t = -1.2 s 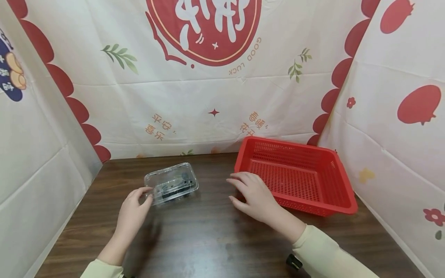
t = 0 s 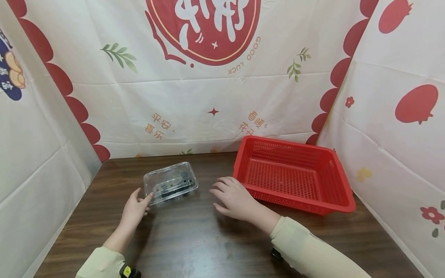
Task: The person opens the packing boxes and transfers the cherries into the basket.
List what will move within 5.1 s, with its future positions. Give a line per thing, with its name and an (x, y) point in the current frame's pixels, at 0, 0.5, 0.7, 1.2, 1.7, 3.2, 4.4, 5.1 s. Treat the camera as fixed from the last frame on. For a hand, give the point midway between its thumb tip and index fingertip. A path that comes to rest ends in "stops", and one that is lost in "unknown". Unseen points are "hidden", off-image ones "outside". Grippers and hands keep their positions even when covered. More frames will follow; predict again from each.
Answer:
clear plastic clamshell box: (171, 183) (171, 185) (172, 186) (173, 189) (175, 193) (179, 196) (181, 194) (183, 192)
left hand: (153, 191) (155, 192) (155, 193) (156, 196) (156, 196) (167, 187) (166, 201) (178, 203)
right hand: (218, 197) (216, 199) (216, 199) (216, 200) (216, 200) (207, 199) stops

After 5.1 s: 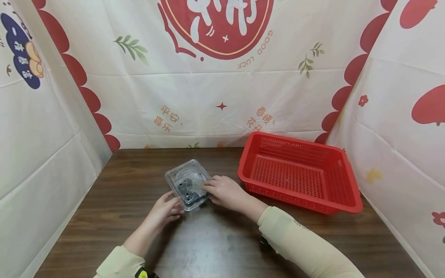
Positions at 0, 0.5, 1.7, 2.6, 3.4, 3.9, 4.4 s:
left hand: (184, 196) (186, 193) (182, 190) (180, 190) (180, 197) (188, 202) (192, 207)
right hand: (212, 192) (211, 194) (210, 201) (209, 201) (204, 202) (202, 202) (199, 200)

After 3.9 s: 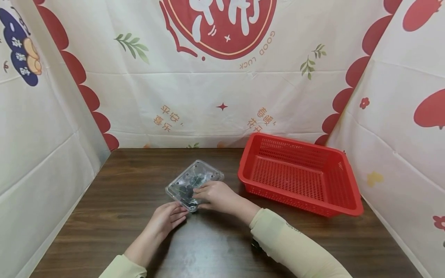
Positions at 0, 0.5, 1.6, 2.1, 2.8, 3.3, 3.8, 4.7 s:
clear plastic clamshell box: (194, 185) (194, 184) (198, 183) (198, 183) (198, 182) (199, 182) (196, 180) (196, 176)
right hand: (202, 203) (198, 202) (195, 200) (193, 199) (191, 203) (191, 206) (192, 203) (193, 195)

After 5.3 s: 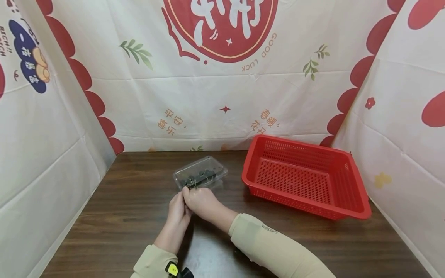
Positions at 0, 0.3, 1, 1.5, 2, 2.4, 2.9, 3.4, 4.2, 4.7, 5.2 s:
clear plastic clamshell box: (200, 176) (201, 176) (200, 177) (200, 180) (199, 184) (196, 186) (194, 190) (194, 190) (194, 192) stops
left hand: (194, 193) (195, 192) (195, 195) (194, 199) (191, 206) (188, 209) (185, 212) (184, 213) (181, 210) (180, 203) (180, 202)
right hand: (197, 194) (197, 195) (199, 192) (197, 197) (203, 199) (209, 198) (220, 196) (226, 196) (225, 201) (223, 204) (222, 203)

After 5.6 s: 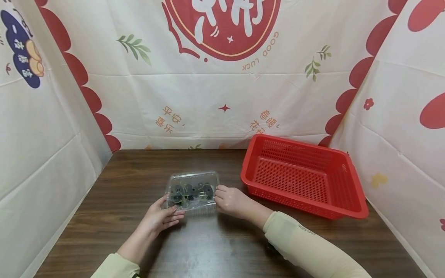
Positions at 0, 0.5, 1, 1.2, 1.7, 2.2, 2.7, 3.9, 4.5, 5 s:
clear plastic clamshell box: (193, 193) (192, 193) (192, 193) (192, 193) (191, 193) (193, 192) (197, 189) (200, 185) stops
right hand: (222, 203) (221, 203) (224, 201) (225, 196) (225, 192) (225, 175) (228, 165) (231, 154) (226, 160) (222, 162)

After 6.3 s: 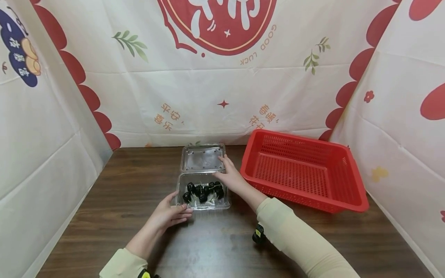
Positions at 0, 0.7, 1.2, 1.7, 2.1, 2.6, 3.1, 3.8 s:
pair of dark cherries on a stem: (214, 186) (214, 186) (214, 188) (212, 190) (215, 186) (219, 183) (230, 180) (254, 164)
right hand: (223, 165) (218, 179) (224, 189) (225, 186) (225, 181) (230, 180) (243, 177) (269, 164)

